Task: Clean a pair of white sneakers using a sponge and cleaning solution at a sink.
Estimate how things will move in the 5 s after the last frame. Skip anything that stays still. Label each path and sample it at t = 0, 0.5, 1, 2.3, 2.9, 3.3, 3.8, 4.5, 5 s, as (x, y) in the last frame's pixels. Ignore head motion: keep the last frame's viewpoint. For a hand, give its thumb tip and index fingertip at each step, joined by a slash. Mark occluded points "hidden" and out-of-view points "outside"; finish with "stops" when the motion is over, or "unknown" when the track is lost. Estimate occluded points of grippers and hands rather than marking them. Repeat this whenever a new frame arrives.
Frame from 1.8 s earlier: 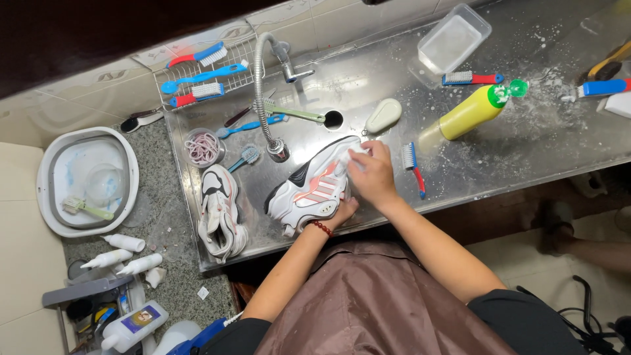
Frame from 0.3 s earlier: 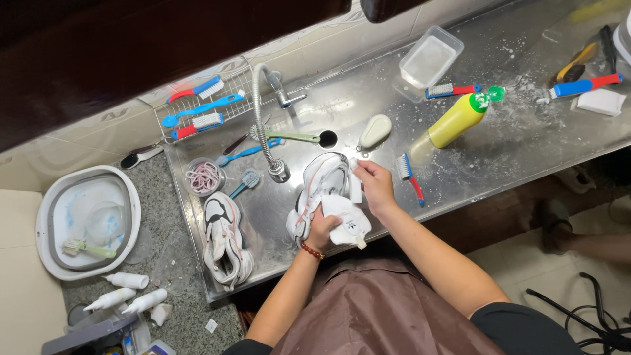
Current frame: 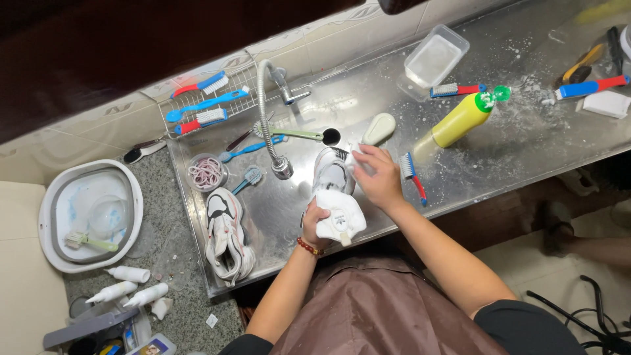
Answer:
white sneaker with pink stripes: (333, 194) (322, 189) (327, 187) (315, 207) (315, 200) (318, 206) (323, 205) (325, 209) (324, 210)
white rectangular sponge: (354, 160) (346, 171) (346, 156) (357, 195) (329, 185) (332, 188) (336, 172) (336, 203) (338, 169)
left hand: (324, 212)/(335, 193) (300, 196)/(324, 179) (314, 194)/(330, 181) (284, 197)/(302, 188) (294, 177)/(316, 175) (291, 186)/(309, 181) (296, 187)/(315, 183) (287, 188)/(315, 184) (286, 189)/(308, 177)
right hand: (356, 168)/(355, 155) (347, 182)/(343, 170) (346, 175)/(340, 162) (372, 173)/(348, 171) (330, 194)/(326, 182) (337, 198)/(329, 186) (336, 192)/(330, 180) (341, 206)/(333, 194) (338, 187)/(331, 174)

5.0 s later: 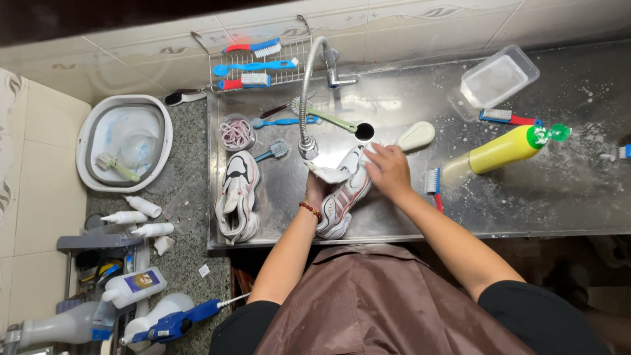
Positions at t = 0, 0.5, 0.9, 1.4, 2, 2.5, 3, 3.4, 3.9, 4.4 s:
white rectangular sponge: (369, 153) (360, 166) (356, 173) (349, 174) (346, 184) (348, 182) (364, 153) (367, 156) (361, 179) (375, 172)
left hand: (313, 160)/(337, 156) (309, 164)/(324, 161) (320, 165)/(346, 171) (338, 182)/(346, 178) (336, 180)/(343, 179) (335, 177)/(343, 177) (337, 181)/(346, 179) (337, 180)/(346, 179) (339, 179)/(348, 177) (334, 180)/(342, 186)
right hand: (363, 171)/(360, 156) (360, 182)/(356, 169) (354, 185)/(354, 172) (353, 188)/(349, 178) (355, 194)/(347, 183) (357, 191)/(350, 180) (365, 164)/(361, 153) (366, 167)/(365, 156) (360, 196)/(357, 182) (376, 181)/(375, 168)

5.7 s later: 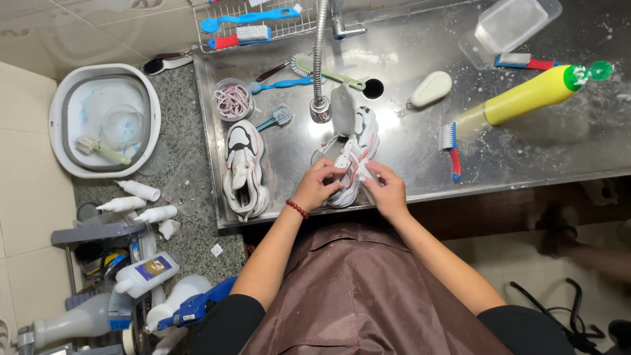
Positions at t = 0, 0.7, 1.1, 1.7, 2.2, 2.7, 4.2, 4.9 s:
white sneaker with pink stripes: (353, 156) (355, 160) (358, 159) (366, 166) (357, 167) (361, 166) (358, 170) (351, 178)
white rectangular sponge: (366, 173) (383, 159) (369, 166) (370, 165) (362, 155) (379, 163) (360, 178) (344, 181)
left hand: (342, 187)/(345, 171) (333, 187)/(347, 183) (353, 191)/(348, 188) (354, 191)/(350, 165) (345, 175)/(343, 162) (346, 182)/(340, 171) (339, 183)/(335, 178) (333, 194)/(328, 184)
right hand: (364, 180)/(366, 166) (374, 165)/(382, 154) (364, 170)/(370, 163) (369, 175)/(371, 164) (363, 164)/(363, 152) (371, 156)/(365, 152) (352, 184)/(357, 176) (336, 189)/(340, 183)

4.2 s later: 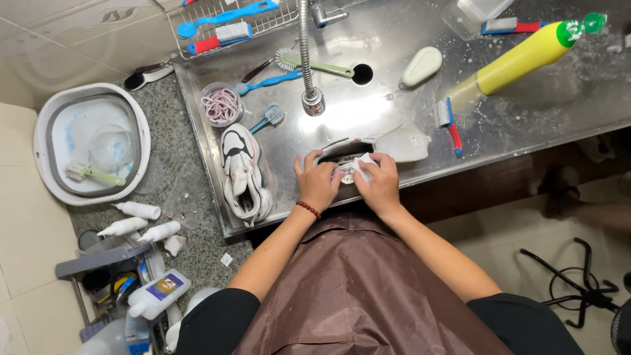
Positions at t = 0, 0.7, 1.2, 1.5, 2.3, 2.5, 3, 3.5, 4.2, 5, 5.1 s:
white sneaker with pink stripes: (360, 158) (354, 166) (355, 170) (358, 169) (358, 169) (360, 168) (360, 169) (363, 171) (356, 157) stops
white rectangular sponge: (363, 166) (347, 170) (338, 171) (340, 173) (355, 174) (377, 161) (390, 166) (392, 182) (381, 158) (339, 158) (343, 156)
left hand: (342, 173)/(338, 169) (337, 185)/(331, 176) (337, 188)/(330, 157) (337, 192)/(333, 162) (337, 181)/(336, 169) (342, 181)/(341, 172) (302, 137)/(295, 145) (352, 181)/(348, 174) (344, 170)/(335, 156) (335, 183)/(338, 175) (333, 182)/(336, 174)
right hand: (355, 172)/(359, 164) (340, 180)/(343, 173) (342, 184)/(338, 175) (353, 184)/(345, 176) (367, 184)/(362, 177) (377, 178)/(375, 171) (387, 174)/(388, 162) (404, 167)/(383, 159) (382, 164)/(381, 150) (344, 163)/(343, 152) (348, 157)/(347, 147)

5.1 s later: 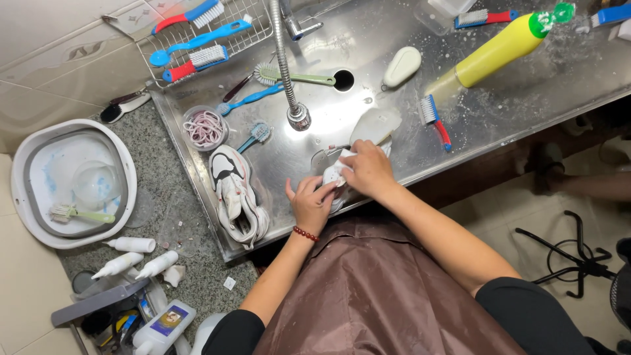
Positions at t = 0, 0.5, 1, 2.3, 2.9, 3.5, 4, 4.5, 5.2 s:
white sneaker with pink stripes: (350, 166) (349, 169) (350, 166) (368, 175) (363, 169) (346, 157) (333, 160) (332, 160) (330, 167)
white rectangular sponge: (338, 168) (335, 175) (331, 171) (415, 177) (407, 179) (423, 137) (408, 125) (372, 155) (335, 151)
left hand: (332, 194)/(334, 187) (333, 190)/(331, 189) (332, 191)/(331, 189) (355, 191)/(349, 187) (354, 185)/(348, 176) (339, 175)/(332, 162) (333, 175)/(324, 166) (328, 178)/(318, 162) (329, 186)/(334, 155)
right hand: (344, 168)/(341, 158) (338, 168)/(340, 166) (334, 177)/(333, 170) (426, 156)/(410, 157) (425, 155)/(393, 152) (438, 117)/(421, 107) (421, 98)/(404, 104) (374, 142)/(368, 133) (344, 162)/(340, 148)

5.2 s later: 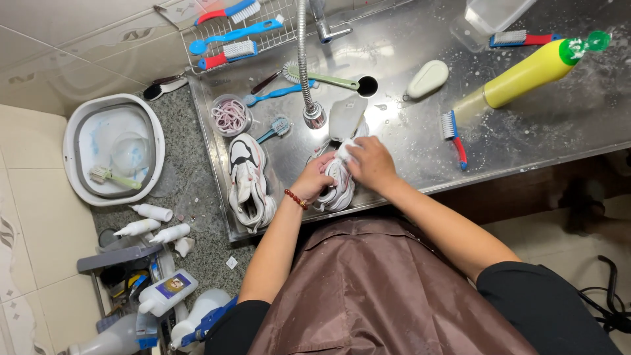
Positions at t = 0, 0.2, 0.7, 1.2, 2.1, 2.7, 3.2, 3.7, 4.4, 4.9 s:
white rectangular sponge: (345, 151) (351, 148) (348, 146) (333, 166) (323, 165) (331, 189) (357, 157) (362, 173) (323, 172) (322, 161)
left hand: (335, 184)/(345, 154) (336, 183)/(346, 154) (337, 184)/(346, 154) (324, 168)/(335, 153) (320, 163)/(329, 155) (317, 162)/(327, 154) (317, 163)/(329, 154) (324, 168)/(327, 153) (317, 162)/(326, 158) (317, 160)/(326, 155)
right hand: (352, 162)/(350, 148) (353, 162)/(353, 147) (349, 159)/(346, 145) (342, 185)/(333, 168) (334, 182)/(321, 167) (338, 203)/(325, 194) (359, 149)/(349, 139) (364, 166)/(356, 151) (336, 193)/(321, 172) (330, 182)/(317, 165)

